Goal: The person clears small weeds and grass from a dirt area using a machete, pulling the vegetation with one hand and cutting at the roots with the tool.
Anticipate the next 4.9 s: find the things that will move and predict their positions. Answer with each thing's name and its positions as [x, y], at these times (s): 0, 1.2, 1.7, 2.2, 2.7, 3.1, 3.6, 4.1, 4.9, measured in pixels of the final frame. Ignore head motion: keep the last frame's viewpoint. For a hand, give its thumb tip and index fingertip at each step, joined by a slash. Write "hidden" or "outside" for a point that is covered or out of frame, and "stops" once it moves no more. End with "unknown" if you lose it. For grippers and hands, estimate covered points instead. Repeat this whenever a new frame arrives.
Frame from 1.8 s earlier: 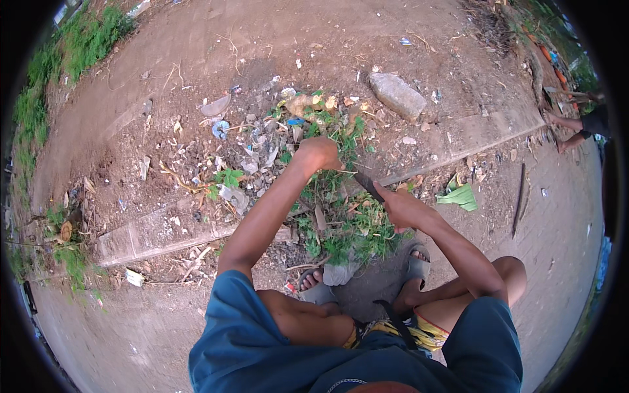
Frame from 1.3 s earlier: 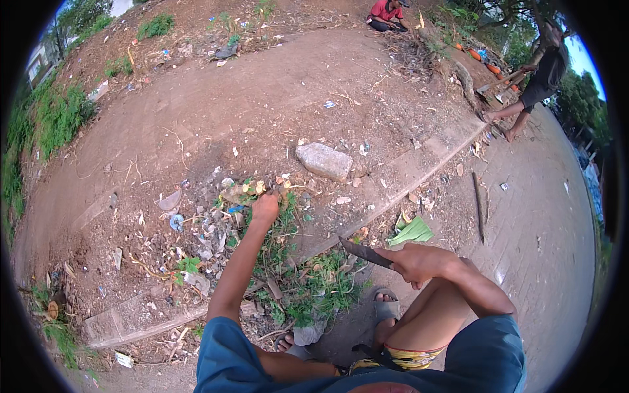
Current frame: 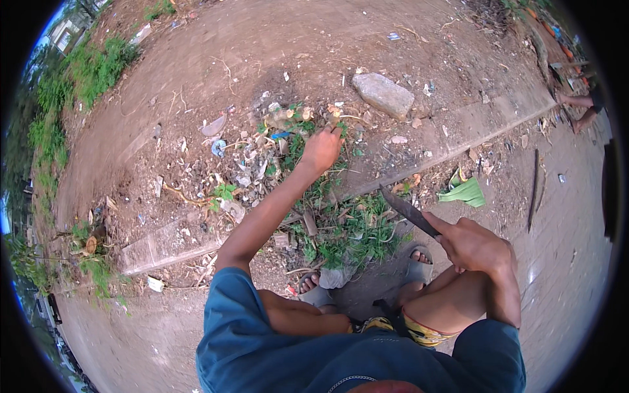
machete: [413, 215] [417, 220] [418, 226] stops
left hand: [337, 143]/[338, 131] [331, 140]/[322, 133] [353, 186]/[362, 177] [353, 136]/[346, 128] [340, 130]/[336, 122] [341, 134]/[338, 125] [344, 138]/[342, 139] [374, 172]/[374, 165] [376, 193]/[373, 191]
right hand: [445, 242]/[430, 214] [450, 258]/[437, 223] [449, 260]/[434, 226] [448, 255]/[433, 227] [446, 261]/[433, 224] [451, 253]/[432, 226] [444, 252]/[428, 227] stops

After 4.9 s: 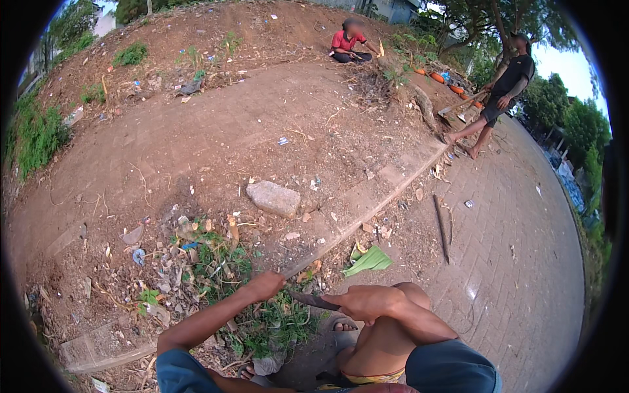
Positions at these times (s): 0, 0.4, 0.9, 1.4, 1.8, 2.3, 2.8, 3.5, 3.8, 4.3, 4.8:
machete: [316, 301] [318, 302] [320, 304] [320, 306] [318, 309] [311, 298] [244, 258] [222, 243] [223, 224] [238, 259] [253, 261]
left hand: [282, 284]/[279, 284] [274, 285]/[292, 273] [258, 260]/[253, 251] [212, 245]/[205, 241] [217, 242]/[210, 240] [214, 246]/[214, 249] [209, 257]/[210, 251] [209, 257]/[208, 255] [208, 258]/[208, 257] [205, 244]/[200, 241] [209, 237]/[205, 242]
right hand: [347, 310]/[329, 297] [348, 311]/[325, 297] [353, 313]/[330, 300] [356, 315]/[336, 302] [349, 319]/[335, 305] [342, 309]/[329, 294] [259, 272]/[256, 254] [242, 263]/[232, 241] [245, 261]/[236, 237] [254, 279]/[246, 259] [266, 275]/[262, 260]

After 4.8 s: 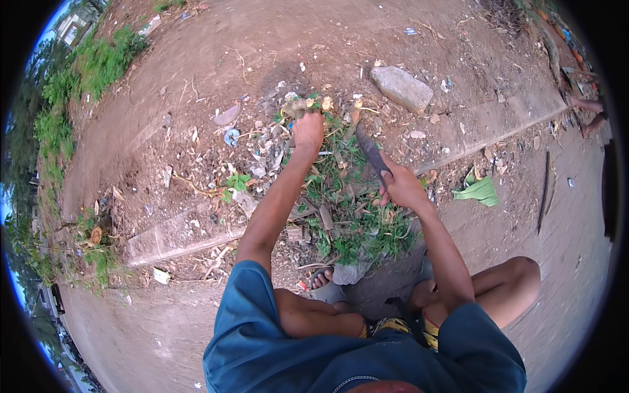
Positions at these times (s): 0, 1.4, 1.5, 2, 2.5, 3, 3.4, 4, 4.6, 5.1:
machete: [372, 153] [374, 146] [372, 137] [344, 135] [372, 143] [384, 173] [350, 132] [341, 134] [354, 129] [364, 161]
left hand: [321, 118]/[315, 124] [355, 202]/[350, 202] [355, 213]/[348, 212] [358, 239]/[348, 240] [365, 236]/[364, 229] [339, 146]/[331, 135] [330, 136]/[326, 134] [322, 137]/[321, 134] [315, 142]/[314, 142] [335, 137]/[330, 127]
right hand: [385, 174]/[382, 155] [392, 173]/[387, 152] [388, 164]/[385, 143] [368, 168]/[361, 143] [401, 178]/[390, 148] [407, 198]/[397, 173] [368, 171]/[364, 141] [358, 176]/[353, 144] [369, 184]/[367, 146] [379, 190]/[379, 166]

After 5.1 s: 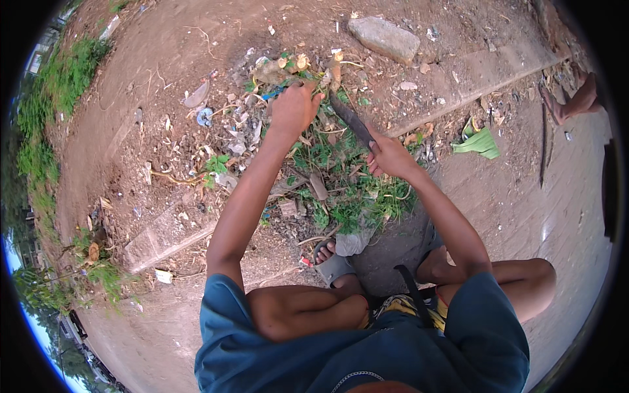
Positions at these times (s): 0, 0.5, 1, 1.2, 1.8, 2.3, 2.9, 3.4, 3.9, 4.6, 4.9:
machete: [353, 120] [346, 108] [333, 93] [334, 88] [328, 77] [340, 68] [335, 102] [348, 122] [336, 96] [357, 118] [375, 168]
thin weed stem: hidden [315, 92] [311, 89] [310, 91] [308, 91] [308, 90] [306, 91] [324, 136] [328, 134] [310, 124] hidden
pile of cut green weeds: [350, 189] [350, 189] [350, 189] [350, 189] [350, 189] [350, 189] [350, 189] [350, 189] [350, 189] [350, 189] [365, 191]
left hand: [317, 97]/[309, 88] [317, 96]/[315, 94] [311, 91]/[306, 90] [310, 92]/[305, 90] [308, 93]/[302, 92] [301, 92]/[303, 85] [297, 91]/[297, 84] [315, 127]/[312, 124] [319, 138]/[316, 130] [304, 132]/[298, 130] [299, 170]/[303, 137]
right hand: [373, 150]/[369, 124] [367, 141]/[361, 115] [351, 132]/[349, 101] [348, 128]/[348, 97] [347, 122]/[346, 86] [354, 137]/[354, 96] [361, 140]/[349, 101] [395, 153]/[370, 126] [383, 117]/[361, 95] [400, 135]/[376, 116] [410, 165]/[386, 152]

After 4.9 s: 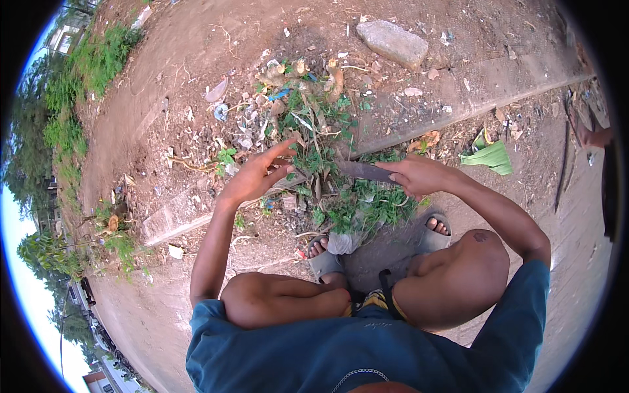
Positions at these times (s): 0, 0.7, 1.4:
machete: [367, 172] [329, 222] [372, 112]
pile of cut green weeds: [352, 194] [355, 190] [339, 194]
left hand: [289, 168]/[295, 138] [292, 184]/[294, 167] [289, 178]/[293, 159]
right hand: [401, 173]/[380, 158] [368, 222]/[342, 212] [410, 129]/[388, 107]

